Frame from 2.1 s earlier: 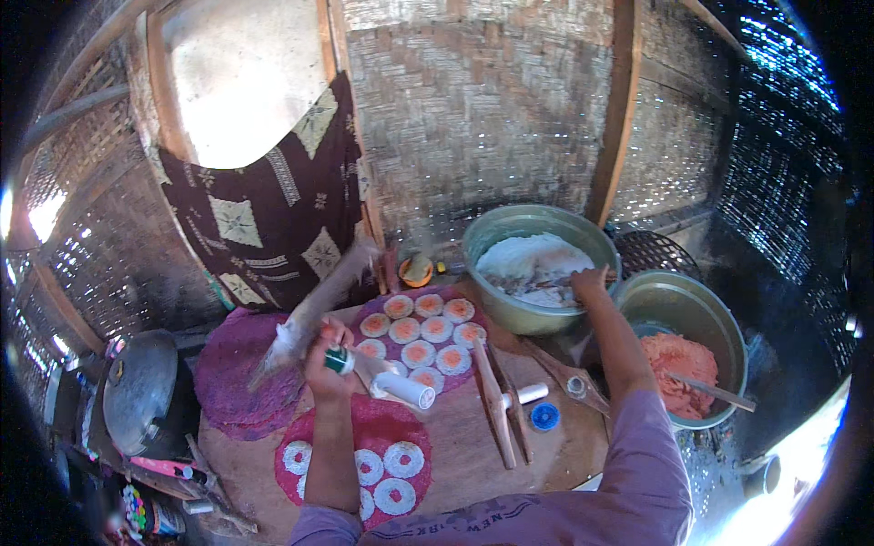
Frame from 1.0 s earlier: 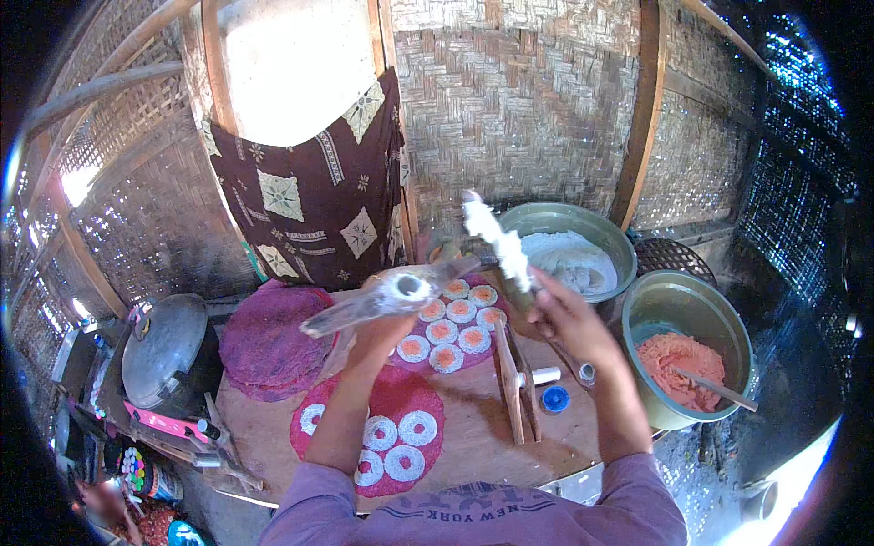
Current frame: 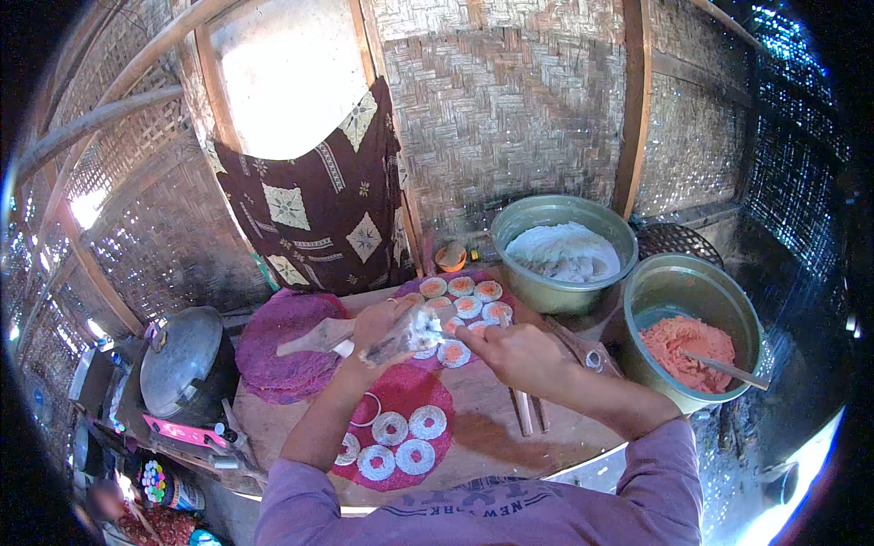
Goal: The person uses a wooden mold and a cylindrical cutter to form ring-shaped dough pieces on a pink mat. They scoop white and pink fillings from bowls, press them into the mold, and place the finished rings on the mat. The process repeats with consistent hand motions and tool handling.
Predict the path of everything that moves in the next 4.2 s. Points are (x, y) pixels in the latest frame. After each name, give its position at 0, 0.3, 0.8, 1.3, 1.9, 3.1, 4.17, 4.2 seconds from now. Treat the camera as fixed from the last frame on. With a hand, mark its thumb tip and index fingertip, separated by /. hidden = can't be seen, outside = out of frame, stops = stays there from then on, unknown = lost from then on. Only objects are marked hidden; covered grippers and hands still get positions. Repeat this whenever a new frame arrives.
wooden dough press barrel with green nozzle: (415, 329) (385, 303) (389, 298) (375, 289) (348, 288) (398, 424) (348, 390) (348, 389)
wooden plunger handle with white piston: (325, 337) (329, 357) (327, 341) (333, 347) (442, 387) (411, 388) (345, 372) (345, 371)
flat spatula coated in white dough: (448, 329) (435, 265) (433, 305) (428, 319) (597, 272) stops
left hand: (417, 330)/(411, 309) (404, 299)/(393, 289) (402, 301)/(385, 291) (396, 286)/(388, 278) (355, 309)/(362, 308) (428, 448)/(428, 419) (278, 377)/(297, 371) (279, 376)/(298, 369)
right hand: (497, 353)/(466, 325) (489, 323)/(471, 280) (466, 345)/(457, 312) (481, 339)/(473, 315) (464, 339)/(412, 370) (421, 390)/(414, 388) (361, 358)/(395, 385) (361, 356)/(396, 382)

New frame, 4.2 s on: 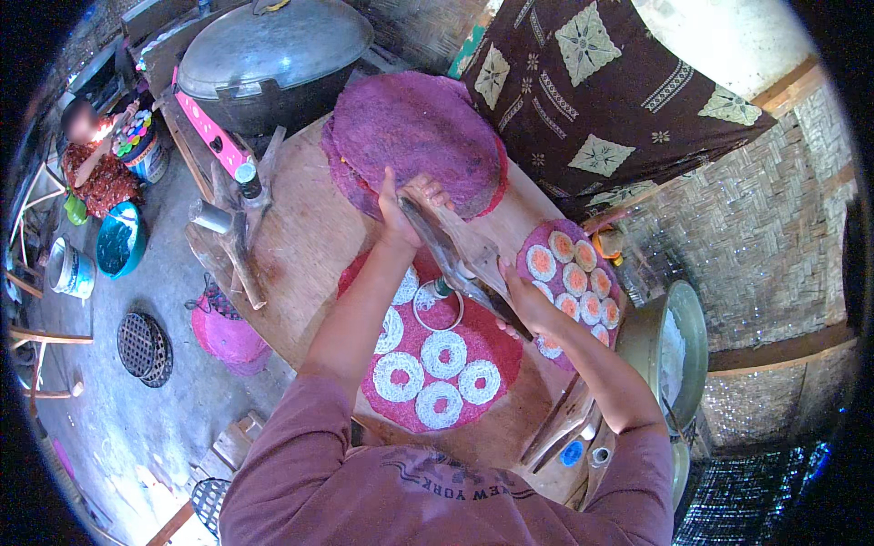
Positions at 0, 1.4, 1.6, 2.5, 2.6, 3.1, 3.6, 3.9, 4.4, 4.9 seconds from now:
wooden dough press barrel with green nozzle: (449, 269) (444, 250) (442, 236) (448, 245) (452, 246) (485, 249) (485, 246) (492, 261) (476, 259) (479, 244)
wooden plunger handle with white piston: (468, 250) (459, 229) (460, 216) (470, 223) (472, 224) (501, 233) (501, 230) (507, 247) (491, 247) (498, 234)
thin white plastic ring: (438, 306) (440, 301) (439, 299) (472, 270) stops
left hand: (382, 165)/(415, 185) (356, 163)/(373, 179) (342, 146)/(364, 162) (350, 113)/(369, 140) (357, 113)/(377, 140) (418, 142)/(447, 164) (422, 152)/(444, 173) (429, 174)/(451, 192) (417, 164)/(436, 183) (422, 142)/(435, 165)
right hand: (503, 259)/(499, 315) (470, 272)/(440, 285) (462, 286)/(463, 281) (487, 266)/(485, 262) (487, 260)/(485, 260) (534, 237)/(528, 286) (530, 238)/(531, 277) (536, 254)/(543, 291) (519, 254)/(520, 288) (540, 232)/(511, 265)

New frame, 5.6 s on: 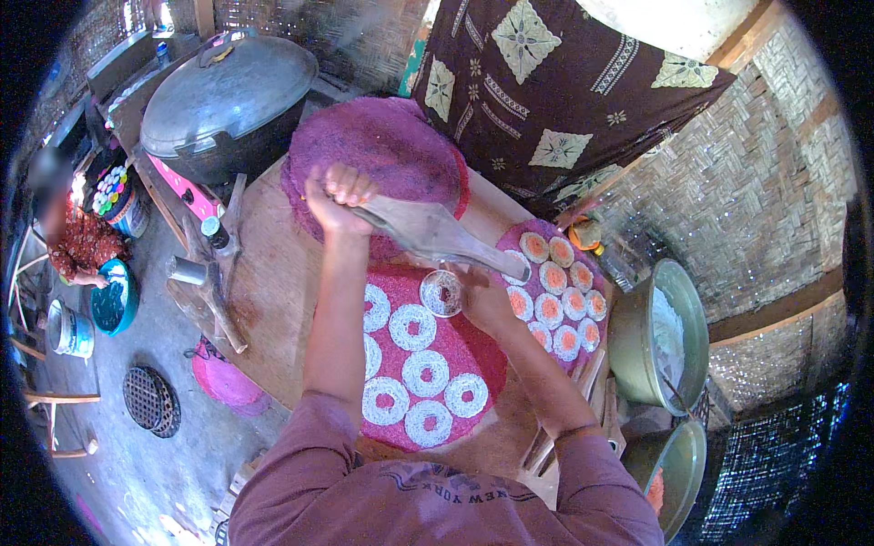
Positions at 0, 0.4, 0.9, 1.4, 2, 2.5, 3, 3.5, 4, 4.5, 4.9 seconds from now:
wooden dough press barrel with green nozzle: (426, 251) (351, 350) (322, 386) (317, 392) (319, 389) (322, 394) (365, 407) (392, 436) (367, 430) (367, 420) (413, 429)
wooden plunger handle with white piston: (432, 229) (354, 373) (331, 415) (328, 420) (330, 418) (333, 424) (386, 394) (400, 411) (367, 411) (368, 399) (423, 414)
thin white plastic ring: (442, 293) (442, 292) (464, 334) (466, 330) (461, 329) (457, 338) (469, 344) (464, 342) (447, 328) (460, 339) (460, 339)
left hand: (315, 165)/(327, 192) (177, 229)/(201, 311) (148, 289)/(184, 376) (140, 299)/(179, 384) (144, 295)/(183, 384) (152, 298)/(187, 386) (269, 282)/(312, 323) (390, 445)/(377, 446) (372, 433)/(365, 431) (373, 433)/(370, 424) (424, 443)/(433, 425)
right hand: (463, 284)/(455, 262) (464, 283)/(466, 281) (486, 329)/(487, 325) (487, 325)/(488, 320) (484, 325)/(486, 323) (478, 332)/(480, 329) (430, 425)/(416, 417) (485, 350)/(483, 349) (472, 322)/(472, 322) (461, 364)/(454, 360) (493, 429)/(494, 428)

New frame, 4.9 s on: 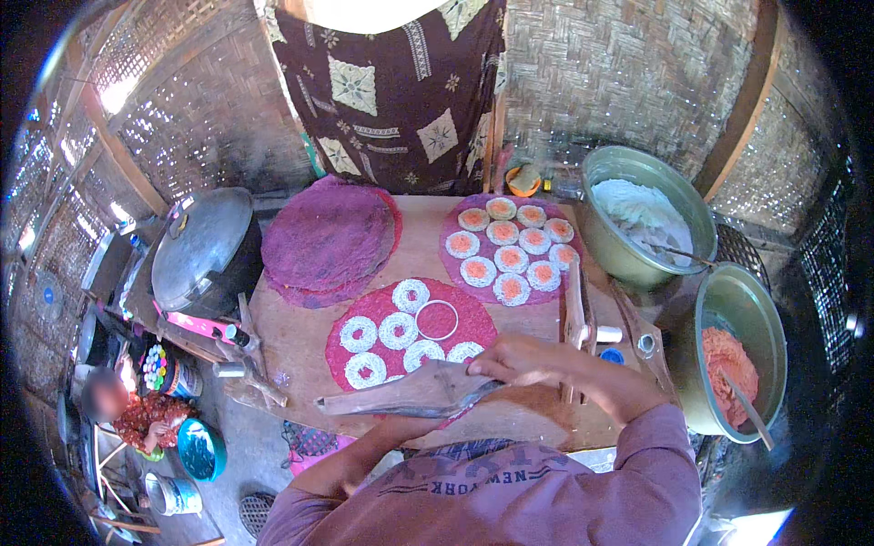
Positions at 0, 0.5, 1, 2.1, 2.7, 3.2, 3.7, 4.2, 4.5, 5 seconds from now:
wooden dough press barrel with green nozzle: (434, 409) (498, 386) (435, 294) (491, 271) (487, 282) (483, 211) (560, 236) (466, 240) (458, 229) (421, 213)
wooden plunger handle with white piston: (423, 389) (493, 362) (647, 299) (527, 313) (526, 319) (462, 260) (445, 222) (375, 269) (356, 256) (368, 291)
flat spatula coated in white dough: (680, 254) (680, 254) (680, 254) (667, 225) (654, 247) (674, 235) (645, 236) (549, 279) (551, 259) (560, 222)
left hand: (447, 416)/(453, 400) (487, 358)/(500, 335) (453, 327)/(456, 292) (518, 294)/(519, 276) (510, 308)/(518, 286) (506, 217)/(497, 196) (557, 247)/(548, 211) (487, 255)/(474, 219) (478, 236)/(452, 213) (467, 221)/(454, 195)
right hand: (468, 371)/(485, 373) (474, 415)/(425, 374) (673, 212)/(667, 205) (678, 230)/(680, 227) (665, 257)/(663, 254) (697, 250)/(696, 254) (686, 246)/(688, 249) (603, 317)/(591, 281) (611, 286)/(603, 256) (619, 295)/(612, 245)

